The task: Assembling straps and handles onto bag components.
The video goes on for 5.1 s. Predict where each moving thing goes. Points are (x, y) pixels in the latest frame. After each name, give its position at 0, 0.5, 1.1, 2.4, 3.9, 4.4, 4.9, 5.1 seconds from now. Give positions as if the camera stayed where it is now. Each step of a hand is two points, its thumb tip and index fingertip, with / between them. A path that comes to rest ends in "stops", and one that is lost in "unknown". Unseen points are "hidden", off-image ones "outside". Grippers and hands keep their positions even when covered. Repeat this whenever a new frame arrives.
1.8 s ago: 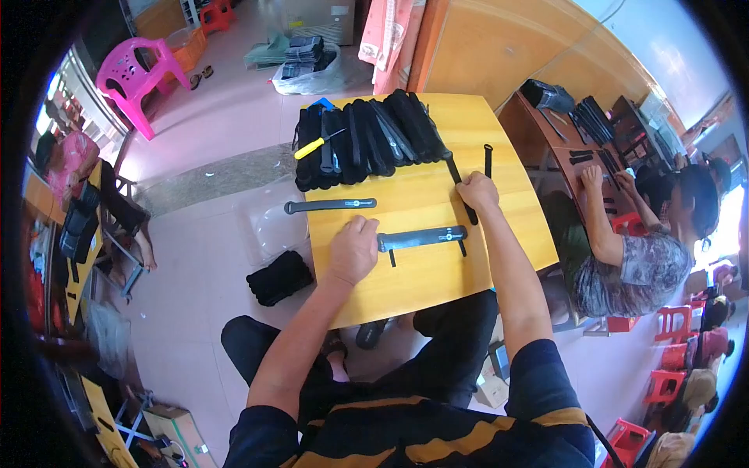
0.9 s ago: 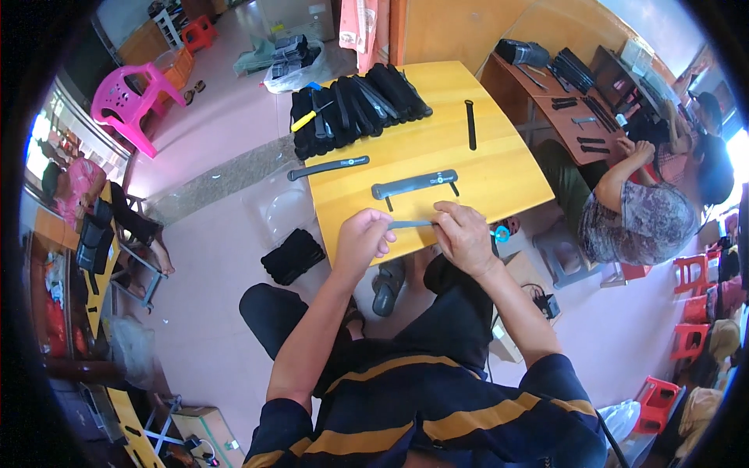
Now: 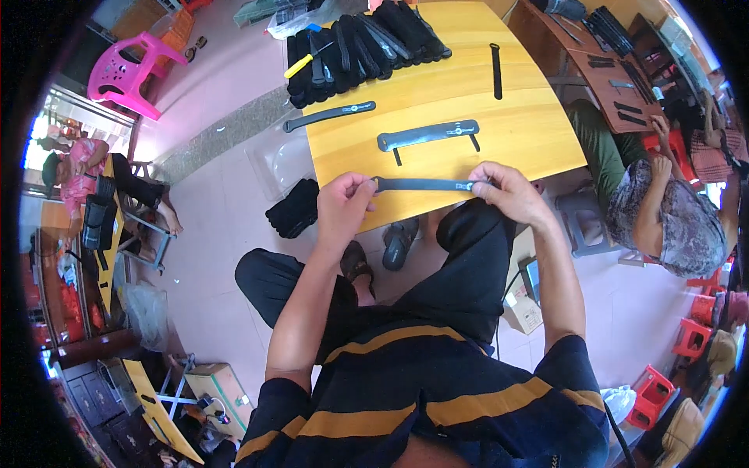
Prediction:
black strap with white logo: (423, 184) (430, 149) (430, 147) (433, 147) (431, 147) (431, 144) (416, 137) (430, 135)
left hand: (372, 183)/(374, 187) (375, 163)/(373, 170) (376, 156)/(374, 163) (382, 155)/(376, 164) (381, 156)/(375, 163) (382, 155)/(375, 163) (394, 119)/(393, 115) (417, 119)/(418, 113)
right hand: (474, 190)/(473, 187) (481, 137)/(475, 138) (482, 134)/(478, 134) (483, 133)/(478, 134) (478, 135)/(479, 137) (479, 134)/(483, 135) (429, 107)/(433, 82) (426, 109)/(431, 86)

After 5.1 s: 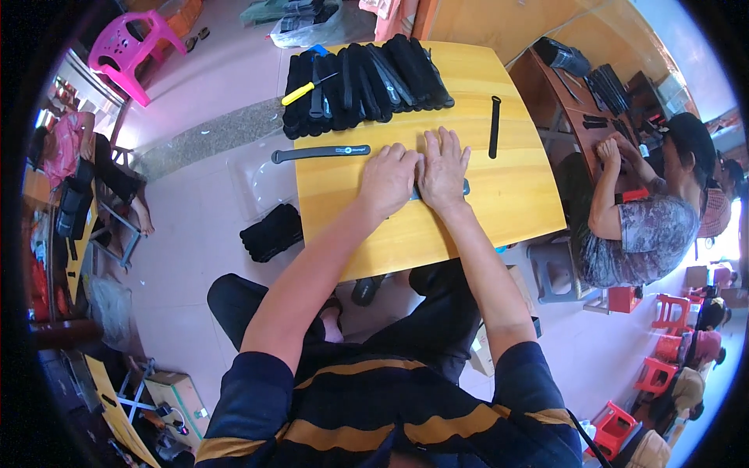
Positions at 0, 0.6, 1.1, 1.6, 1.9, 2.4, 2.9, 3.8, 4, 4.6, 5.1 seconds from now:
black strap with white logo: (495, 126) (495, 126) (495, 126) (495, 126) (496, 121) (500, 146) (505, 211) (414, 277) (422, 256) (422, 204) (422, 198)
left hand: (411, 168)/(413, 162) (413, 172)/(414, 165) (432, 171)/(430, 160) (395, 177)/(398, 167) (397, 190)/(402, 179) (386, 268)/(392, 252) (387, 303)/(391, 290) (368, 272)/(379, 265) (371, 256)/(376, 258) (365, 212)/(359, 218) (365, 208)/(360, 214)
right hand: (420, 157)/(429, 133) (445, 155)/(451, 136) (450, 155)/(457, 137) (460, 153)/(477, 138) (483, 140)/(500, 131) (513, 172)/(518, 170) (517, 247)/(520, 234) (465, 273)/(464, 265) (468, 253)/(466, 245) (471, 199)/(471, 193) (473, 195)/(469, 192)

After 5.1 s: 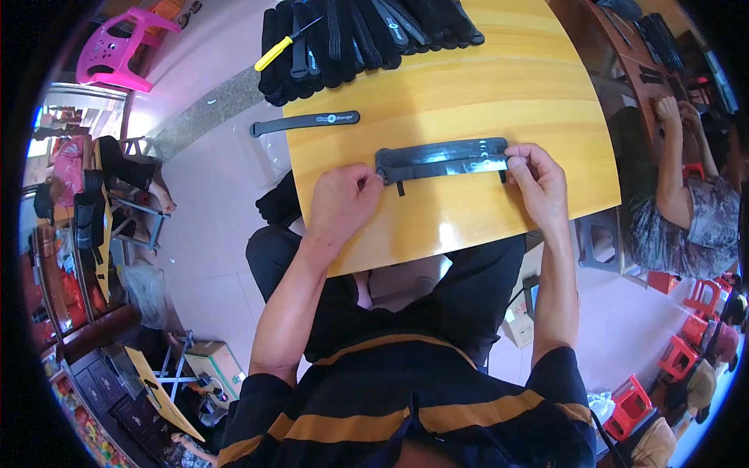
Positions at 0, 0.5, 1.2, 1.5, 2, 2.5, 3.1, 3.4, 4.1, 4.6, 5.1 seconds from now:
left hand: (376, 179)/(371, 185) (375, 180)/(368, 187) (375, 180)/(369, 187) (373, 179)/(369, 188) (375, 180)/(370, 187) (382, 178)/(376, 186) (382, 173)/(374, 182) (382, 172)/(372, 181) (426, 126)/(432, 111) (423, 127)/(430, 116) (463, 121)/(458, 110)
right hand: (511, 159)/(507, 154) (508, 156)/(504, 153) (506, 156)/(507, 153) (506, 156)/(507, 155) (506, 153)/(510, 155) (509, 152)/(512, 155) (508, 148)/(513, 152) (508, 149)/(517, 148) (443, 108)/(455, 76) (480, 100)/(491, 78) (487, 102)/(495, 81)

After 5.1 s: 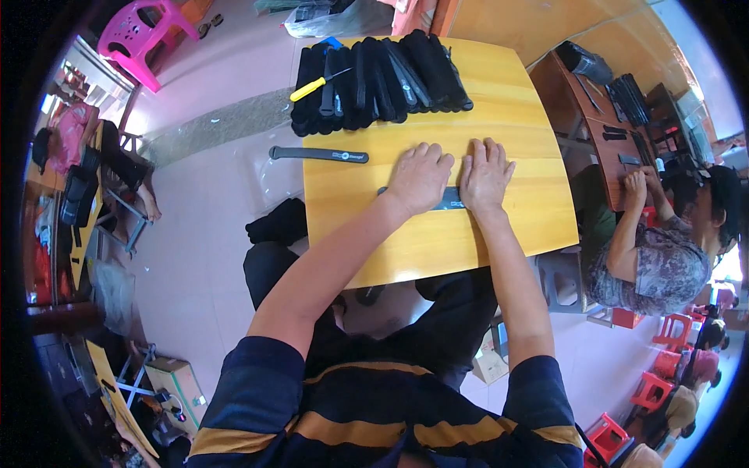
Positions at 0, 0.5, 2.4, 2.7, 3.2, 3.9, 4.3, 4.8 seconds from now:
black strap with white logo: (318, 153) (319, 154) (390, 336) (390, 341) (378, 332) (367, 325) (371, 313) (384, 282)
left hand: (447, 174)/(445, 165) (396, 179)/(399, 171) (371, 317)/(371, 310) (373, 320)/(369, 317) (372, 324)/(363, 326) (362, 319)/(361, 323) (361, 304)/(364, 299) (350, 265)/(354, 257)
right hand: (468, 160)/(476, 143) (469, 155)/(478, 144) (385, 316)/(387, 307) (385, 321)/(387, 312) (382, 331)/(383, 324) (374, 329)/(374, 324) (375, 312)/(373, 304) (406, 287)/(404, 280)

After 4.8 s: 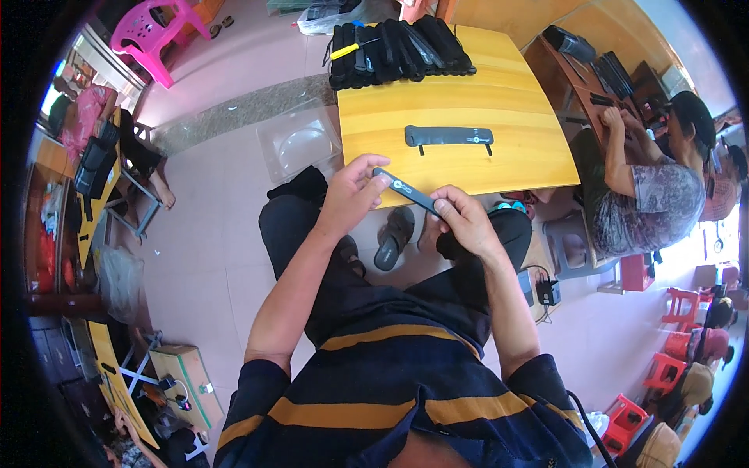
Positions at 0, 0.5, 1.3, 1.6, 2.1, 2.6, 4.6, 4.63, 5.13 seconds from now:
black strap with white logo: (415, 195) (424, 182) (433, 182) (433, 185) (437, 186) (436, 186) (433, 182) stops
yellow-handled screwdriver: (351, 48) (351, 48) (351, 48) (353, 47) (358, 52) (381, 192) hidden hidden hidden
left hand: (386, 176)/(388, 173) (388, 170)/(385, 178) (368, 76)/(364, 67) (356, 55)/(350, 47) (351, 64)/(356, 55) (376, 202)/(385, 191) (375, 183)/(390, 182) stops
right hand: (434, 206)/(431, 202) (431, 185)/(431, 179) (413, 187)/(412, 180) (416, 191)/(411, 182) (419, 192)/(414, 185) (413, 191)/(414, 185) (408, 185)/(410, 182) stops

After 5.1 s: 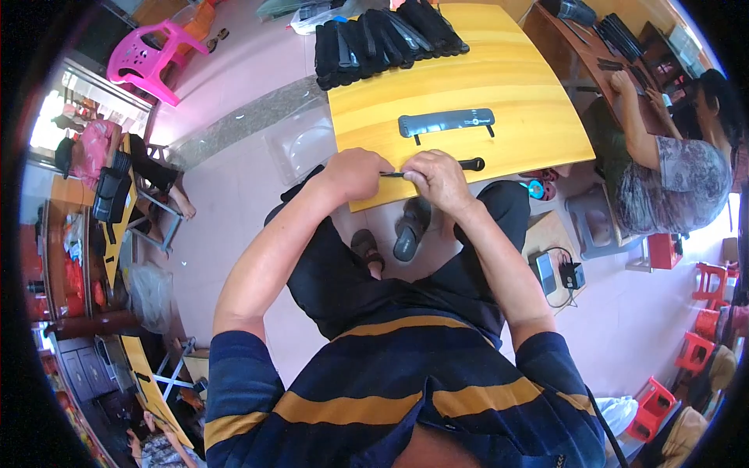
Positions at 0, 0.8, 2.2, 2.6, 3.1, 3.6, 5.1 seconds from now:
black strap with white logo: (433, 171) (432, 169) (463, 143) (464, 140) (460, 150) (469, 154) (468, 152)
left hand: (371, 176)/(388, 172) (363, 175)/(392, 169) (395, 181)/(411, 170) (400, 189)/(421, 176) (394, 195)/(414, 185) (402, 197)/(413, 178) (391, 192)/(406, 168)
right hand: (407, 174)/(409, 171) (408, 173)/(410, 170) (413, 171)/(411, 179) (421, 177)/(413, 180) (416, 188)/(405, 185) (417, 178)/(405, 174) (428, 168)/(409, 170)

